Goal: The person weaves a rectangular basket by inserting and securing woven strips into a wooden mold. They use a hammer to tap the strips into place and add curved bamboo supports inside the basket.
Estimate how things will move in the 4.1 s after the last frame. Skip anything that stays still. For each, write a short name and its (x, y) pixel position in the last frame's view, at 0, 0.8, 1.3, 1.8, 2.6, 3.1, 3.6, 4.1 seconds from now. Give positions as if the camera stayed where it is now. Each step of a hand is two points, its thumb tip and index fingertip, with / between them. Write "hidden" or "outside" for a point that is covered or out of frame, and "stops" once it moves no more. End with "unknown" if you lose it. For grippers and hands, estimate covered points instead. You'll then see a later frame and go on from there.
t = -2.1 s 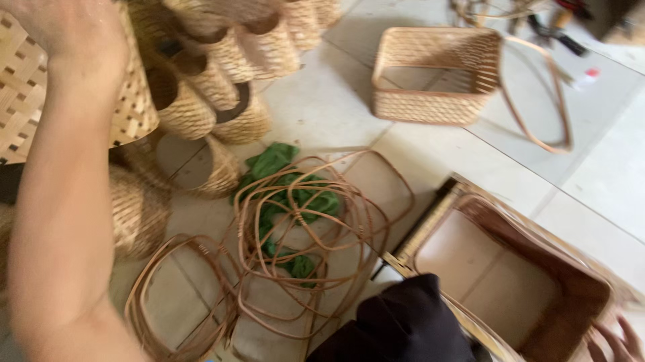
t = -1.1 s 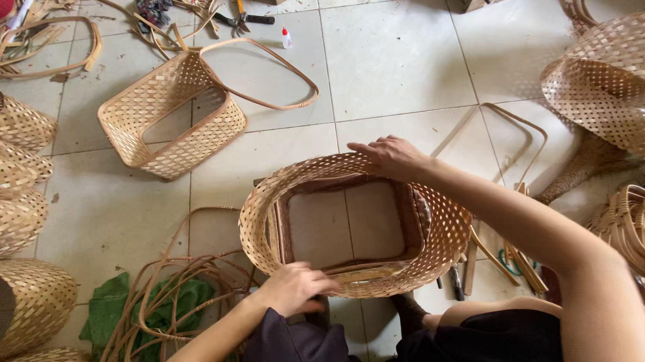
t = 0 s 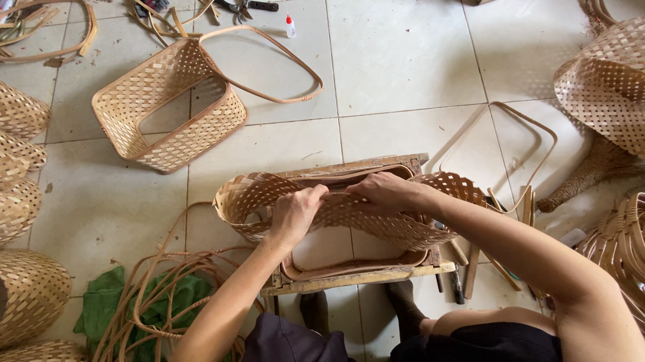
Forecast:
woven bamboo band: (351, 211) (331, 234) (354, 228) (348, 226) (351, 230) (341, 231) stops
left hand: (321, 197)/(325, 188) (225, 262)/(222, 239) (293, 244)/(281, 221) (305, 226)/(279, 220) (333, 232)/(335, 227) (339, 228)/(339, 222) (292, 200)/(285, 170) (336, 267)/(335, 230)
right hand: (351, 208)/(349, 196) (344, 222)/(332, 214) (367, 222)/(354, 216) (345, 226)/(344, 222) (415, 242)/(422, 224) (408, 235)/(406, 231) (381, 217)/(382, 203) (377, 276)/(363, 245)

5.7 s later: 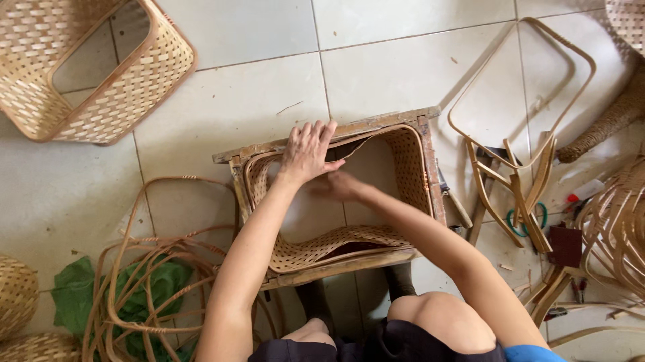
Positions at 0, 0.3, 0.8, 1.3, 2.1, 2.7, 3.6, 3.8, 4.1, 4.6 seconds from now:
left hand: (345, 162)/(331, 119) (345, 162)/(331, 120) (339, 160)/(329, 118) (339, 152)/(326, 119) (335, 150)/(323, 123) (337, 148)/(325, 123) (341, 145)/(325, 123) (342, 152)/(331, 122) (353, 282)/(352, 242) (353, 268)/(346, 250)
right hand: (302, 191)/(298, 187) (319, 194)/(316, 191) (343, 160)/(333, 142) (341, 143)/(332, 133) (339, 146)/(325, 135) (306, 167)/(303, 157) (300, 165)/(302, 159) (315, 199)/(310, 189) (338, 242)/(328, 239) (352, 253)/(345, 245)

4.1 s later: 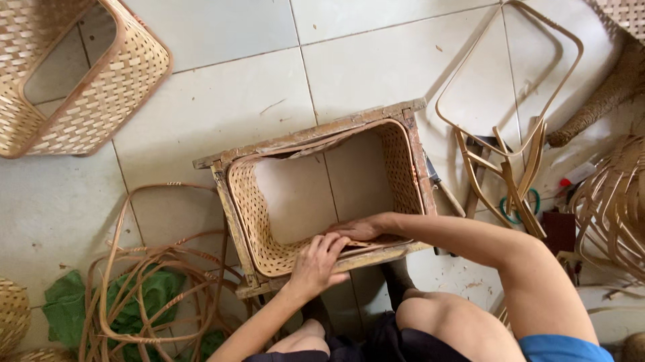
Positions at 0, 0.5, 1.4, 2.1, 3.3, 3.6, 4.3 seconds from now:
wooden-handled knife: (442, 188) (442, 188) (442, 188) (442, 188) (371, 97) (364, 87) (427, 70)
left hand: (348, 277)/(345, 237) (347, 263)/(339, 245) (340, 258)/(337, 244) (344, 243)/(341, 237) (293, 144)/(291, 134) (284, 134)/(290, 126) (315, 145)/(299, 132)
right hand: (331, 237)/(321, 235) (345, 249)/(338, 240) (358, 261)/(352, 251) (466, 133)/(466, 127) (336, 116)/(333, 111) (316, 125)/(332, 115) (375, 102)/(379, 95)

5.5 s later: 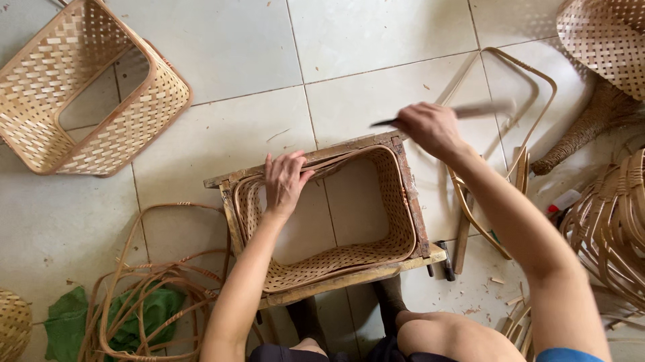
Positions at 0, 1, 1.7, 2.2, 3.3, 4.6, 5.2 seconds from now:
rectangular bamboo hoop: (494, 115) (494, 115) (494, 115) (494, 115) (356, 179) (328, 209) (326, 207)
wooden-handled knife: (443, 115) hidden hidden (422, 209) stops
left hand: (316, 169)/(304, 154) (312, 169)/(305, 166) (332, 165)/(313, 144) (366, 221)/(366, 168) (359, 227)/(374, 209) (335, 257)/(336, 252) (327, 223)/(324, 213)
right hand: (388, 121)/(398, 121) (396, 162)/(383, 126) (405, 165)/(384, 126) (471, 201)/(476, 186) (523, 191)/(495, 190) (370, 152)/(378, 148) (391, 164)/(374, 149)

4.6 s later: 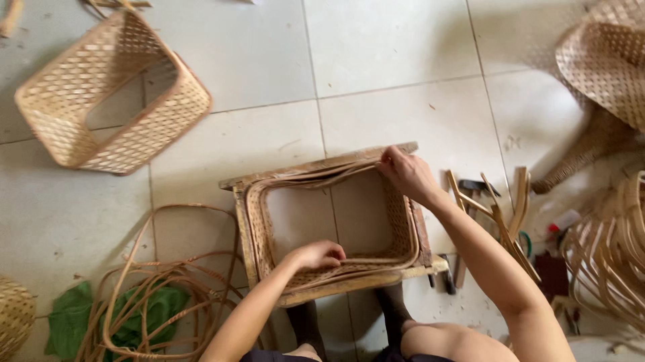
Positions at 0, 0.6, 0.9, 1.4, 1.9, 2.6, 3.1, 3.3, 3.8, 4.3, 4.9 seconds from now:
rectangular bamboo hoop: (336, 216) (333, 215) (333, 218) (332, 217) (331, 225) stops
left hand: (339, 265)/(341, 260) (333, 232)/(331, 223) (300, 199)/(300, 180) (309, 184)/(307, 182) (309, 190)/(307, 196) (286, 258)/(281, 254) (289, 255)/(283, 250) (289, 253)/(285, 254) (304, 271)/(331, 270) (316, 196)/(309, 170) (312, 187)/(313, 179)
right hand: (378, 163)/(387, 160) (398, 176)/(383, 161) (407, 204)/(384, 180) (397, 216)/(384, 190) (383, 222)/(373, 197) (336, 258)/(340, 256) (334, 249)/(332, 243) (333, 245)/(333, 242) (348, 267)/(334, 271) (339, 197)/(330, 180) (327, 186)/(318, 173)

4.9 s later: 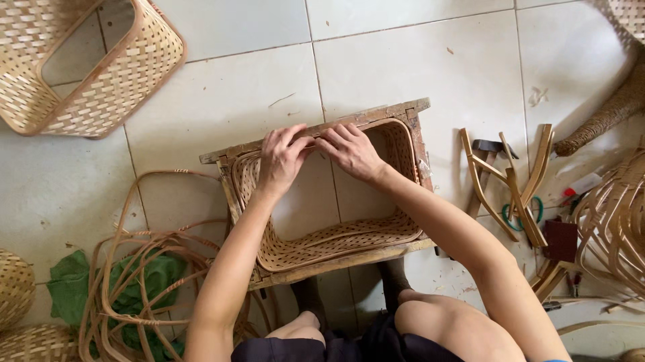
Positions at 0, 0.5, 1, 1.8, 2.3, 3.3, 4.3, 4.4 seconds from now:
wooden-handled knife: (429, 178) (429, 178) (429, 178) (429, 178) (429, 178) (499, 254) (492, 284) (494, 293)
left hand: (308, 149)/(309, 140) (307, 152)/(308, 141) (307, 129)/(310, 115) (335, 260)/(335, 248) (334, 265)/(335, 254) (349, 260)/(350, 252) stops
right hand: (325, 148)/(315, 133) (318, 148)/(319, 139) (320, 131)/(313, 111) (359, 261)/(346, 249) (365, 264)/(356, 251) (425, 252)/(410, 226) (441, 251)/(445, 237) (447, 238)/(450, 244)

